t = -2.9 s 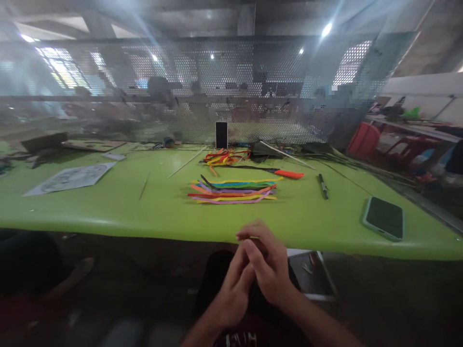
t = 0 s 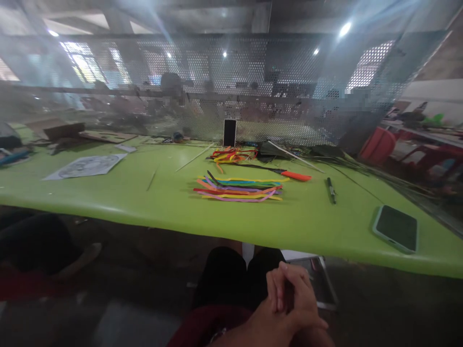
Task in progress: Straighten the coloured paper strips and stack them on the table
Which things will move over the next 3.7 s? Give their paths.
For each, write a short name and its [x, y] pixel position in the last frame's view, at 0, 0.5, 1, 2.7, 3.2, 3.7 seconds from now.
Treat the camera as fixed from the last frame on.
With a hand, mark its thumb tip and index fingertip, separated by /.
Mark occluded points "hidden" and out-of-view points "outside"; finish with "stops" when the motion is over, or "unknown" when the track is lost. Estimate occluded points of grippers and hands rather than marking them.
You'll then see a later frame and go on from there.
left hand: outside/[320, 323] outside/[321, 335] outside/[319, 346] [226, 264]/[244, 279] unknown
right hand: [281, 259]/[283, 296] [280, 283]/[280, 312] [282, 279]/[277, 304] [254, 319]/[257, 334] unknown

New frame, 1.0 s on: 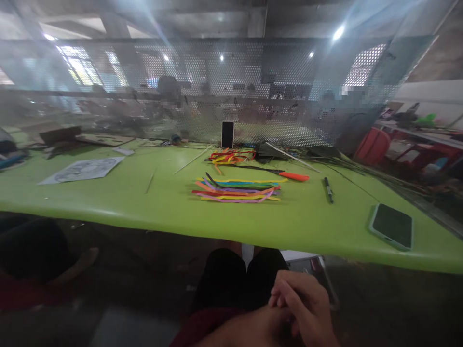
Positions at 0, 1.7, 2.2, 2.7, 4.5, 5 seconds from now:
left hand: outside/[317, 346] [223, 266]/[242, 280] unknown
right hand: [280, 280]/[275, 305] [252, 319]/[255, 336] unknown

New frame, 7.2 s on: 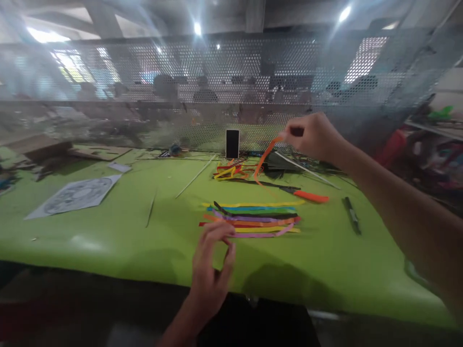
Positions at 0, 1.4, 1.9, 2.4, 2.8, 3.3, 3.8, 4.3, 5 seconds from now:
orange paper strip: [265, 154] [258, 273] [271, 240] [274, 288] [287, 310] [309, 307] [324, 312] [321, 337] outside
left hand: [230, 246]/[235, 235] [253, 291]/[253, 303] [270, 297]/[268, 313] [265, 315]/[269, 334] [279, 319]/[275, 337] outside outside outside outside
right hand: [283, 135]/[292, 144] [267, 203]/[274, 209] [273, 163]/[275, 185] [279, 226]/[258, 240] [277, 332]/[268, 296] [324, 286]/[342, 334] [327, 259]/[331, 306] [340, 252]/[317, 286] [332, 257]/[320, 320]

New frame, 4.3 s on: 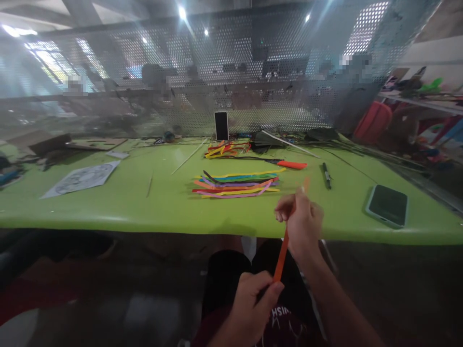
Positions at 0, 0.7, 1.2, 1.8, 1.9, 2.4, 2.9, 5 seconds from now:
orange paper strip: [284, 246] [271, 253] [252, 281] [221, 276] [252, 228] [256, 225] [262, 224] [256, 239]
left hand: [277, 280]/[270, 307] [256, 300]/[246, 319] [262, 261]/[260, 244] [254, 236]/[259, 238] [252, 230]/[261, 231] [255, 231]/[257, 225] [255, 230]/[258, 229] [253, 238]/[254, 250]
right hand: [297, 184]/[281, 211] [288, 183]/[278, 225] [251, 217]/[247, 235] [254, 220]/[252, 219] [257, 216]/[255, 217] [259, 218]/[260, 222] [257, 227]/[260, 219] [265, 243]/[256, 247]

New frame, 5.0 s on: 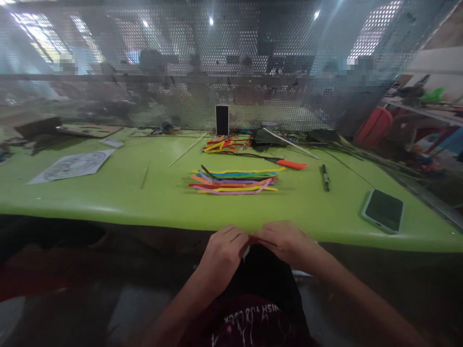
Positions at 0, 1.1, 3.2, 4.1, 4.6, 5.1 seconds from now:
orange paper strip: [252, 238] [254, 233] [259, 250] [259, 171] [287, 197] [262, 207]
left hand: [250, 237]/[249, 248] [252, 241]/[253, 245] [253, 260]/[253, 270] [243, 210]/[245, 217] [243, 196]/[245, 203] [243, 200]/[247, 207]
right hand: [261, 242]/[251, 246] [258, 236]/[253, 241] [279, 244]/[270, 233] [260, 154]/[257, 167] [242, 197]/[244, 203] [249, 201]/[245, 204]

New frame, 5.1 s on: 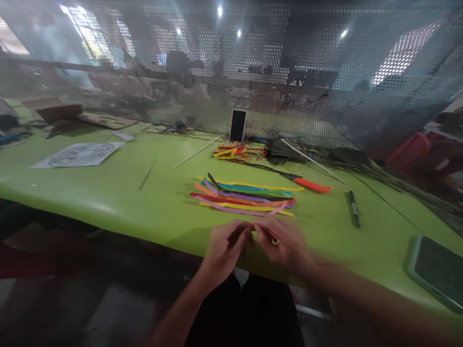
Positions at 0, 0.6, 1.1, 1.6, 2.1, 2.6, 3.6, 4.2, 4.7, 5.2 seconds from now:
orange paper strip: [274, 239] [308, 245] [288, 271] [307, 286] [297, 306] [303, 321] [309, 274] [295, 288] [272, 310] [283, 301]
left hand: [252, 226]/[254, 234] [247, 234]/[258, 236] [252, 229]/[251, 243] [251, 229]/[257, 233] [251, 236]/[258, 243] [249, 236]/[250, 244] [256, 240]/[254, 249] [256, 241]/[255, 250] [258, 245]/[260, 251] unknown
right hand: [259, 229]/[253, 231] [255, 237]/[254, 241] [261, 240]/[253, 238] [255, 236]/[250, 240] [259, 245]/[255, 252] [255, 248]/[245, 246] [260, 242]/[254, 241] [262, 243]/[252, 242] [264, 252]/[263, 258] [264, 253]/[267, 259]

